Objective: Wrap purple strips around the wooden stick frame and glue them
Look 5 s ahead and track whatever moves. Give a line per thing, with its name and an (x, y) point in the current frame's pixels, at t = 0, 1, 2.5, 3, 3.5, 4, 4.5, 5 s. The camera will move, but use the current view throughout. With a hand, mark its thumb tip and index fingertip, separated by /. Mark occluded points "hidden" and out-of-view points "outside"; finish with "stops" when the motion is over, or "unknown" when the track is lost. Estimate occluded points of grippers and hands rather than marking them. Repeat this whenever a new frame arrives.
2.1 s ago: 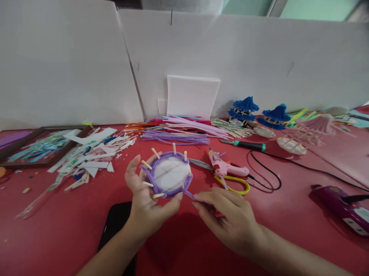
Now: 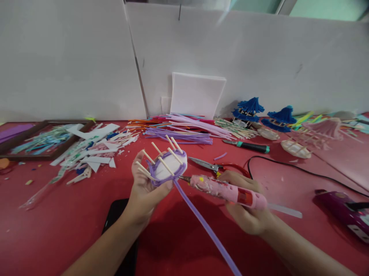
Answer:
round wooden stick frame with white base: (169, 166) (170, 167) (182, 179) (186, 184) (188, 187) (190, 187) (188, 175) (187, 176)
long purple strip: (208, 228) (208, 227) (204, 188) (207, 190) hidden hidden hidden hidden
pink hot glue gun: (225, 190) (231, 181) (219, 165) stops
left hand: (172, 178)/(144, 152) (172, 179)/(145, 151) (190, 200)/(163, 157) (190, 205)/(166, 155) (190, 206)/(172, 160) (189, 207)/(174, 156) (191, 201)/(176, 156) (193, 198)/(171, 155)
right hand: (227, 200)/(223, 199) (232, 189)/(234, 196) (214, 184)/(208, 187) (213, 186)/(207, 188) (210, 193)/(205, 193) (210, 198)/(205, 201) (207, 195)/(198, 194) (205, 197)/(196, 197)

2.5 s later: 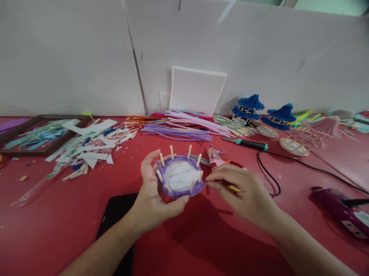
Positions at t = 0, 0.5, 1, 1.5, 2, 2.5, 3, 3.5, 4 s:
round wooden stick frame with white base: (180, 176) (185, 180) (186, 184) (188, 184) (186, 172) stops
left hand: (188, 197)/(161, 153) (188, 201)/(164, 152) (188, 203)/(171, 156) (187, 204)/(172, 153) (189, 197)/(174, 153) (191, 194)/(170, 151) (192, 193)/(175, 153) (193, 189)/(171, 151) (191, 189)/(172, 152)
right hand: (212, 181)/(206, 184) (211, 183)/(206, 185) (209, 190)/(204, 190) (208, 195)/(204, 198) (205, 191)/(196, 190) (203, 193)/(194, 194) (201, 194)/(192, 193) stops

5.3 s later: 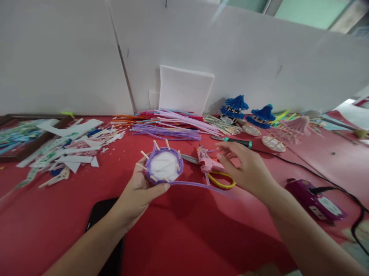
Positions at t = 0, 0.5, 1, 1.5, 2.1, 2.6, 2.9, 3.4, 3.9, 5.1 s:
round wooden stick frame with white base: (164, 165) (160, 163) (157, 162) (155, 162) (147, 160) (145, 159) (144, 159) (142, 158) (143, 158) (170, 172)
long purple strip: (199, 185) (198, 179) (196, 172) (194, 169) (186, 155) (186, 151) (186, 151) (184, 147) (181, 149) (195, 150)
pink hot glue gun: (207, 162) (211, 158) (236, 158) (241, 166) stops
scissors with yellow and red handles: (202, 165) (202, 165) (202, 165) (203, 165) (206, 190) (190, 205) (185, 205) (184, 201) (188, 198) (198, 190)
left hand: (171, 181)/(154, 153) (168, 178)/(152, 154) (165, 176)/(148, 155) (164, 174)/(145, 154) (155, 169)/(138, 159) (153, 168)/(133, 152) (154, 168)/(135, 152) (152, 167)/(137, 156) (153, 168)/(135, 157) (177, 187)/(161, 162)
right hand: (218, 160)/(212, 150) (229, 162)/(219, 161) (256, 162)/(242, 156) (225, 173)/(219, 167) (214, 199)/(223, 202) (194, 219)/(209, 224) (188, 218)/(203, 220) (189, 215)/(202, 219) (192, 212)/(203, 216) (181, 190)/(172, 185)

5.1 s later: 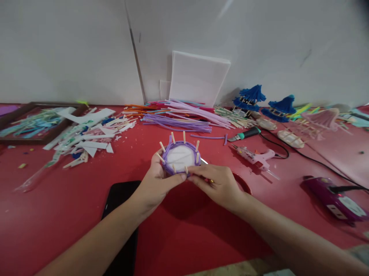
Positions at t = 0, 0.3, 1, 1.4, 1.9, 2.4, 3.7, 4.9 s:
round wooden stick frame with white base: (181, 159) (186, 157) (191, 156) (191, 162) (185, 161) (184, 163) (162, 141) (160, 140)
scissors with yellow and red handles: (209, 168) (209, 168) (209, 168) (209, 168) (209, 168) (209, 168) hidden (203, 187)
left hand: (189, 173)/(172, 150) (181, 170)/(172, 145) (183, 167)/(174, 145) (168, 156)/(182, 151) (187, 179)/(175, 141) (194, 182)/(173, 141) (167, 155)/(149, 135) (168, 155)/(148, 135)
right hand: (192, 176)/(183, 172) (196, 176)/(194, 169) (208, 172)/(209, 168) (213, 172)/(211, 168) (209, 160)/(206, 154) (201, 190)/(194, 187) unknown

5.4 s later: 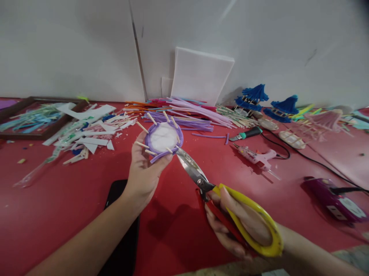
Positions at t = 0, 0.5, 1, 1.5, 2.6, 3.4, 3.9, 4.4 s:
round wooden stick frame with white base: (164, 139) (162, 141) (161, 141) (162, 141) (163, 145) (158, 146) (172, 148) (180, 151)
scissors with yellow and red handles: (202, 184) (197, 190) (198, 188) (200, 190) (208, 177) stops
short purple strip: (160, 156) (155, 158) (151, 158) (164, 156) (170, 159) (190, 142) (211, 138) (211, 138)
left hand: (173, 155)/(150, 133) (169, 151)/(151, 134) (166, 149)/(148, 137) (159, 145)/(149, 135) (167, 150)/(154, 139) (161, 150)/(149, 140) (173, 154)/(156, 137) (183, 162)/(165, 141)
right hand: (213, 186)/(218, 224) (205, 196)/(204, 226) (208, 189)/(209, 239) (207, 198)/(207, 226) (216, 186)/(217, 188) (203, 148)/(197, 149) (189, 168)/(189, 170) (191, 170)/(192, 181)

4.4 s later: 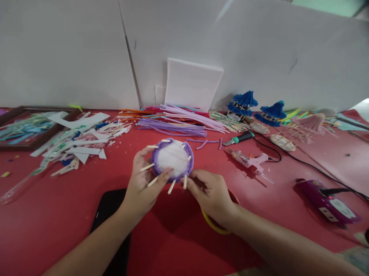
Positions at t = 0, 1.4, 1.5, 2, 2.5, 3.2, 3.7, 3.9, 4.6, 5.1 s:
round wooden stick frame with white base: (172, 159) (174, 162) (174, 162) (174, 161) (175, 162) (176, 164) (178, 167) (179, 170) (181, 183) (181, 161)
left hand: (175, 171)/(157, 150) (175, 171)/(157, 151) (175, 170)/(156, 150) (174, 169)/(159, 151) (174, 170)/(161, 151) (175, 171)/(165, 151) (176, 172)/(167, 151) (177, 173)/(168, 152) (178, 177)/(174, 155) (183, 176)/(179, 160)
right hand: (184, 179)/(185, 190) (204, 159)/(198, 162) (207, 157)/(202, 164) (193, 171)/(190, 173) (211, 151)/(212, 156) (205, 158)/(205, 168) (200, 158)/(201, 161) (200, 167)/(194, 161) (200, 191)/(196, 185) (184, 188)/(184, 177)

